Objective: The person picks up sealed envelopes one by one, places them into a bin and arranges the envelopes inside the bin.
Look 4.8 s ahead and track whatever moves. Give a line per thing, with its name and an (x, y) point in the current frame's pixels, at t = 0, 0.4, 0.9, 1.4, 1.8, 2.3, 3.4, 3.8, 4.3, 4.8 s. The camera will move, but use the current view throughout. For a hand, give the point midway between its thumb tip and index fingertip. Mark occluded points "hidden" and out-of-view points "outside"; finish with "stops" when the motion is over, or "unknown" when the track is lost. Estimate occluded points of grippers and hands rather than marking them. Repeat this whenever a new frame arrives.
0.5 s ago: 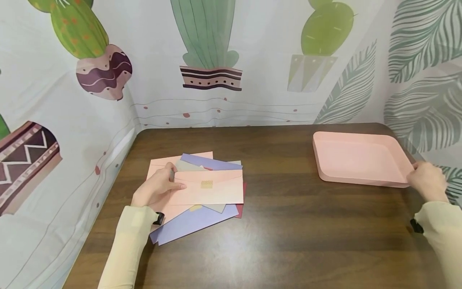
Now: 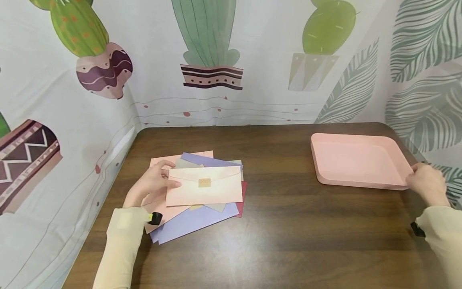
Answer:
pink plastic tray: hidden (358, 162) (352, 166) (344, 169) (339, 173) (333, 177) (316, 190) (310, 193) (303, 200) (303, 201)
left hand: (174, 175) (170, 176) (166, 176) (163, 177) (162, 176) (162, 176) (164, 176) (166, 174) (171, 174) (176, 174)

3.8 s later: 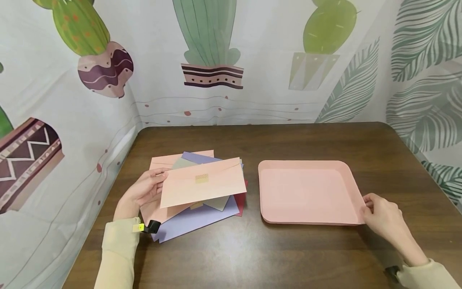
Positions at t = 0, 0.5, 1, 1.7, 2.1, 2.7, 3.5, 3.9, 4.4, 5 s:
pink plastic tray: (310, 192) (304, 199) stops
pink envelope with gold seal: (203, 182) (208, 182) (214, 183) (219, 183) (229, 182) (239, 183) (248, 183) (253, 185) (261, 186) (266, 188)
left hand: (167, 173) (172, 172) (176, 173) (182, 171) (192, 169) (201, 169) (209, 170) (215, 170) (222, 171) (229, 171)
right hand: (357, 204) (352, 210) stops

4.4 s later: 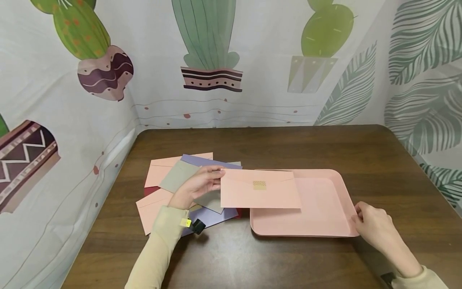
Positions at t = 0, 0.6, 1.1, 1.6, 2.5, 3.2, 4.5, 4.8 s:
pink envelope with gold seal: (260, 189) (265, 190) (277, 194) (284, 194) (293, 197) (299, 199) stops
gray-green envelope with brown seal: (204, 198) (204, 198) (204, 198) (204, 198) (204, 198) (204, 198) (204, 198) (200, 186)
left hand: (221, 173) (228, 173) (240, 175) (248, 176) (256, 177) (249, 176) (177, 159) (181, 165)

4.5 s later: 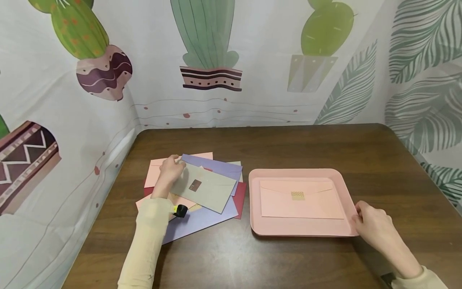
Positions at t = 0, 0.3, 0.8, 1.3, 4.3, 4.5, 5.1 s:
gray-green envelope with brown seal: (199, 185) (200, 185) (199, 184) (198, 184) hidden (206, 184) (221, 184)
left hand: (177, 159) (181, 165) (180, 168) (173, 169) unknown

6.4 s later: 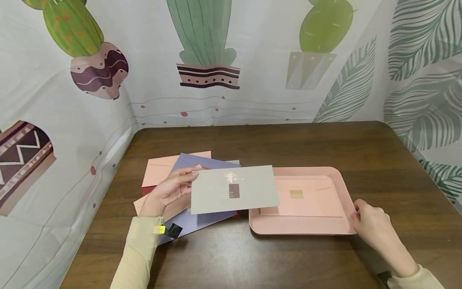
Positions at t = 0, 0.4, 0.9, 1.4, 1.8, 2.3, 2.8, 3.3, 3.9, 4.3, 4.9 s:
gray-green envelope with brown seal: (234, 189) (239, 190) (246, 190) (251, 189) (257, 189) (267, 191) (272, 191) (278, 191) (282, 193) (288, 193) (296, 196)
left hand: (197, 174) (202, 173) (207, 170) (212, 170) (218, 171) (227, 172) (234, 172) (239, 172) (245, 175) (251, 177) (253, 175)

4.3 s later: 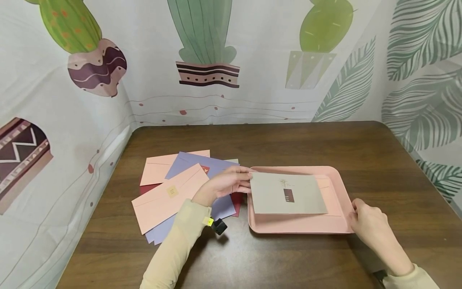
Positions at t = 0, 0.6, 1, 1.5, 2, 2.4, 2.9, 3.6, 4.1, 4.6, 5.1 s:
gray-green envelope with brown seal: (287, 193) (295, 195) (299, 199) stops
left hand: (250, 176) (252, 174) (246, 173) (208, 170) (161, 182) (142, 196) (137, 205) (137, 204) (133, 198) (134, 190) (137, 189)

